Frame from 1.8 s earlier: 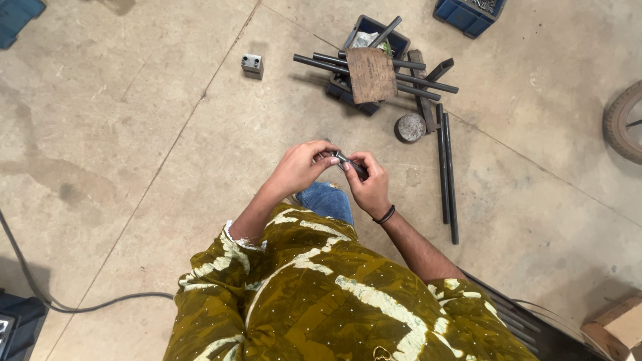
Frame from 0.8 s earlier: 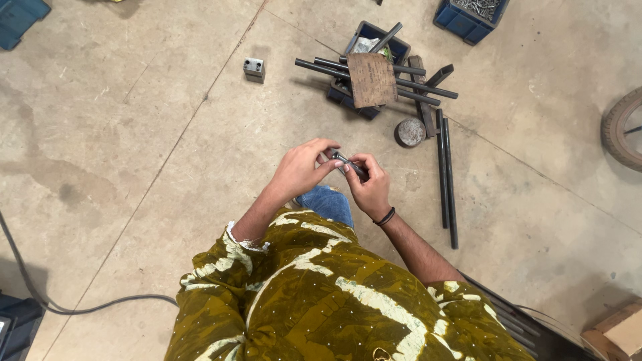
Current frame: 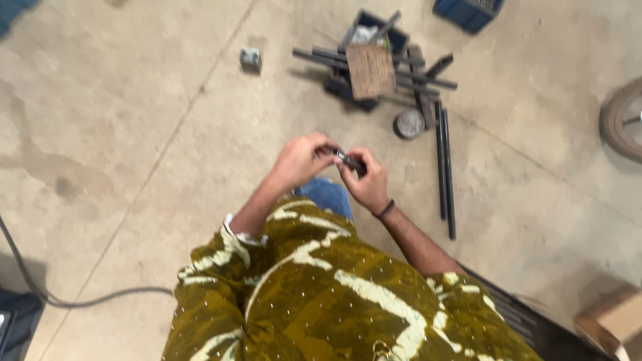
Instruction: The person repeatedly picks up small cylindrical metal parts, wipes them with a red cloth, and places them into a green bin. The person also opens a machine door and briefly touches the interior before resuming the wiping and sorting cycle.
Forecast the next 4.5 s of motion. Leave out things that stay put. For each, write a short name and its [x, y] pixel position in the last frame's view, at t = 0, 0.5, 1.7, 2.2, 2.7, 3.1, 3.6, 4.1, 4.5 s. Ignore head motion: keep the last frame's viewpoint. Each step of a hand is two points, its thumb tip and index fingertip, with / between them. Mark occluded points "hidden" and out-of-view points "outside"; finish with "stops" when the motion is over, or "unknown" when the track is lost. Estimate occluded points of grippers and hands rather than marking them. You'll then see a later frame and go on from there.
steel cylindrical plug gauge: [348, 160] [351, 161] [339, 159] [289, 131] [222, 20] outside outside outside outside
small metal ring: [338, 154] [341, 154] [330, 156] [277, 125] [216, 18] outside outside outside outside
left hand: [338, 162]/[336, 150] [342, 164]/[340, 149] [328, 150]/[326, 146] [268, 117]/[286, 127] [199, 6]/[220, 14] outside outside outside outside
right hand: [341, 165]/[349, 156] [345, 165]/[350, 155] [329, 160]/[338, 151] [282, 132]/[292, 130] [223, 22]/[229, 19] outside outside outside outside

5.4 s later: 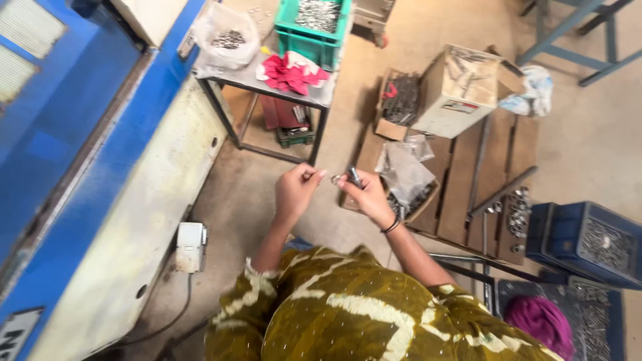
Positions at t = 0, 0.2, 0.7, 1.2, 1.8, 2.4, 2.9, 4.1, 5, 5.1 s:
steel cylindrical plug gauge: [355, 178] [338, 136] [248, 75] [212, 78] [216, 76] [195, 62] [174, 89] [96, 75] outside outside
small metal ring: [335, 179] [323, 137] hidden hidden hidden hidden hidden hidden hidden hidden
small metal ring: hidden hidden hidden hidden hidden [211, 47] [190, 75] [135, 35] [118, 2] [114, 1]
blue sliding machine door: [50, 110] [50, 110] [50, 110] [50, 110] [50, 110] [50, 110] [50, 110] [50, 110] outside outside
left hand: [321, 169]/[315, 175] [297, 132]/[299, 140] [248, 73]/[248, 70] [201, 67]/[212, 73] [205, 62]/[218, 70] [202, 48]/[207, 54] [182, 78]/[186, 80] [81, 44]/[110, 63] outside outside
right hand: [340, 183]/[341, 183] [329, 141]/[326, 139] [276, 41]/[271, 28] [238, 41]/[230, 41] [249, 57]/[248, 60] [216, 42]/[210, 43] [193, 71]/[187, 70] [161, 10]/[137, 25] outside outside

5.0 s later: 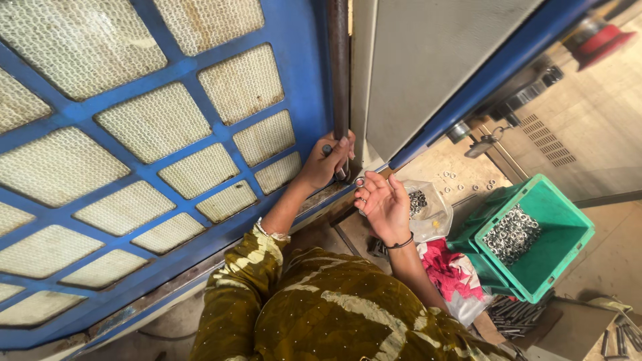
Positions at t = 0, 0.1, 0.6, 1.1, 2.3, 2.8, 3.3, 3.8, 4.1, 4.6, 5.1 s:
steel cylindrical plug gauge: [332, 158] [331, 158] [316, 168] [249, 205] [38, 331] outside stops
small metal ring: [360, 182] [357, 179] [343, 179] [286, 203] [185, 216] hidden hidden hidden hidden hidden hidden
blue sliding machine door: [160, 155] [161, 160] [157, 171] [109, 200] [65, 259] [25, 297] [23, 300] [20, 298] [15, 297] [4, 297] [9, 289]
left hand: [344, 138]/[336, 166] [344, 138]/[337, 167] [327, 149]/[322, 180] [253, 187]/[262, 216] [5, 317]/[31, 297] outside stops
right hand: [392, 175]/[367, 174] [389, 171]/[364, 171] [371, 165]/[351, 171] [308, 178]/[298, 199] [193, 196]/[182, 202] [126, 190]/[108, 179] [127, 191]/[108, 178] [132, 184]/[113, 173] [128, 186]/[111, 173] stops

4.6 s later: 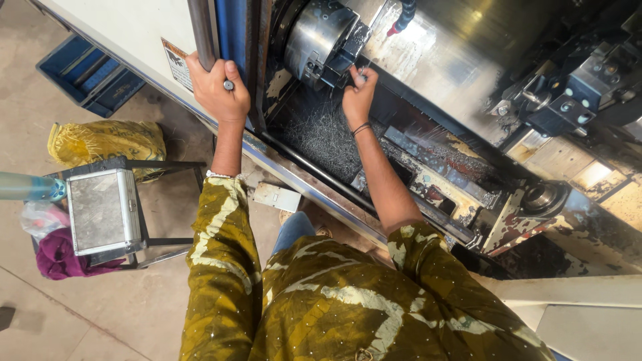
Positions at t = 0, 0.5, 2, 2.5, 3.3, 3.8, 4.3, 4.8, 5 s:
steel cylindrical plug gauge: [229, 86] [228, 85] [490, 276] [494, 297] [475, 313] outside outside outside outside
small metal ring: [362, 76] [367, 74] outside outside outside hidden hidden hidden hidden
blue sliding machine door: [233, 50] [235, 57] [405, 161] [473, 197] [472, 275] stops
left hand: [230, 58]/[229, 69] [231, 60]/[230, 70] [516, 287]/[487, 289] [526, 292]/[495, 294] [499, 302]/[500, 307] [455, 352]/outside outside outside outside
right hand: [352, 86]/[360, 70] [353, 87]/[362, 67] outside outside outside outside outside outside outside

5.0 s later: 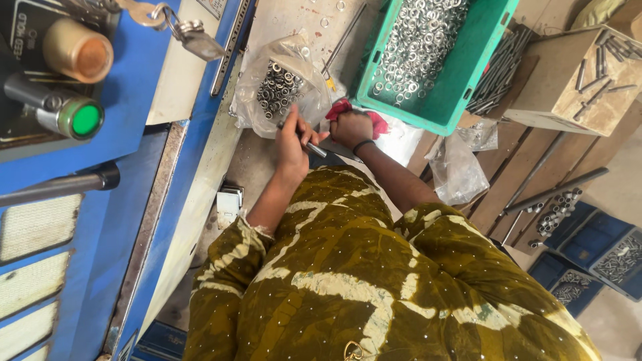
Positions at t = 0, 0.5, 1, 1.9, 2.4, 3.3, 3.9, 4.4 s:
steel cylindrical plug gauge: [305, 143] [305, 139] [330, 177] [342, 206] [400, 205] [459, 225] [463, 200] [455, 193]
red and white cloth: [357, 117] [341, 128] [337, 196] [341, 236] [405, 236] [474, 253] [472, 221] [463, 213]
left hand: [291, 108]/[303, 127] [325, 127]/[323, 115] [350, 193]/[351, 163] [354, 221]/[365, 211] [417, 214]/[427, 206] [475, 229]/[488, 215] [484, 204]/[485, 185] [466, 188]/[476, 177]
right hand: [334, 121]/[343, 127] [352, 108]/[343, 111] [352, 162]/[344, 158] [364, 224]/[357, 223] [434, 222]/[430, 218] [497, 236]/[492, 237] [506, 195]/[498, 194] [497, 199]/[490, 193]

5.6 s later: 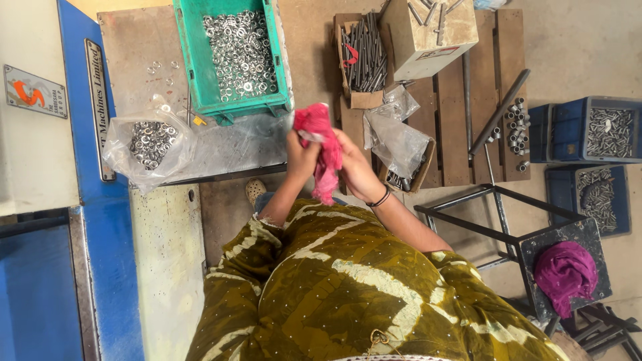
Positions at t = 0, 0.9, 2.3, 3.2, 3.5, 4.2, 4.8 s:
steel cylindrical plug gauge: hidden [311, 146] hidden [228, 141] [266, 190] [384, 340] outside
small metal ring: hidden hidden [302, 122] [315, 165] [320, 192] outside outside
red and white cloth: [320, 148] [325, 156] [287, 141] [232, 132] [240, 132] [271, 204] hidden
left hand: [319, 135]/[316, 127] [324, 134]/[326, 129] [283, 118]/[305, 114] [261, 139]/[269, 124] [263, 145]/[262, 141] [389, 353]/[394, 344] outside
right hand: [330, 150]/[320, 132] [328, 153]/[323, 145] [305, 137]/[305, 123] [318, 167]/[315, 168] [323, 195]/[320, 195] outside/[397, 358] outside

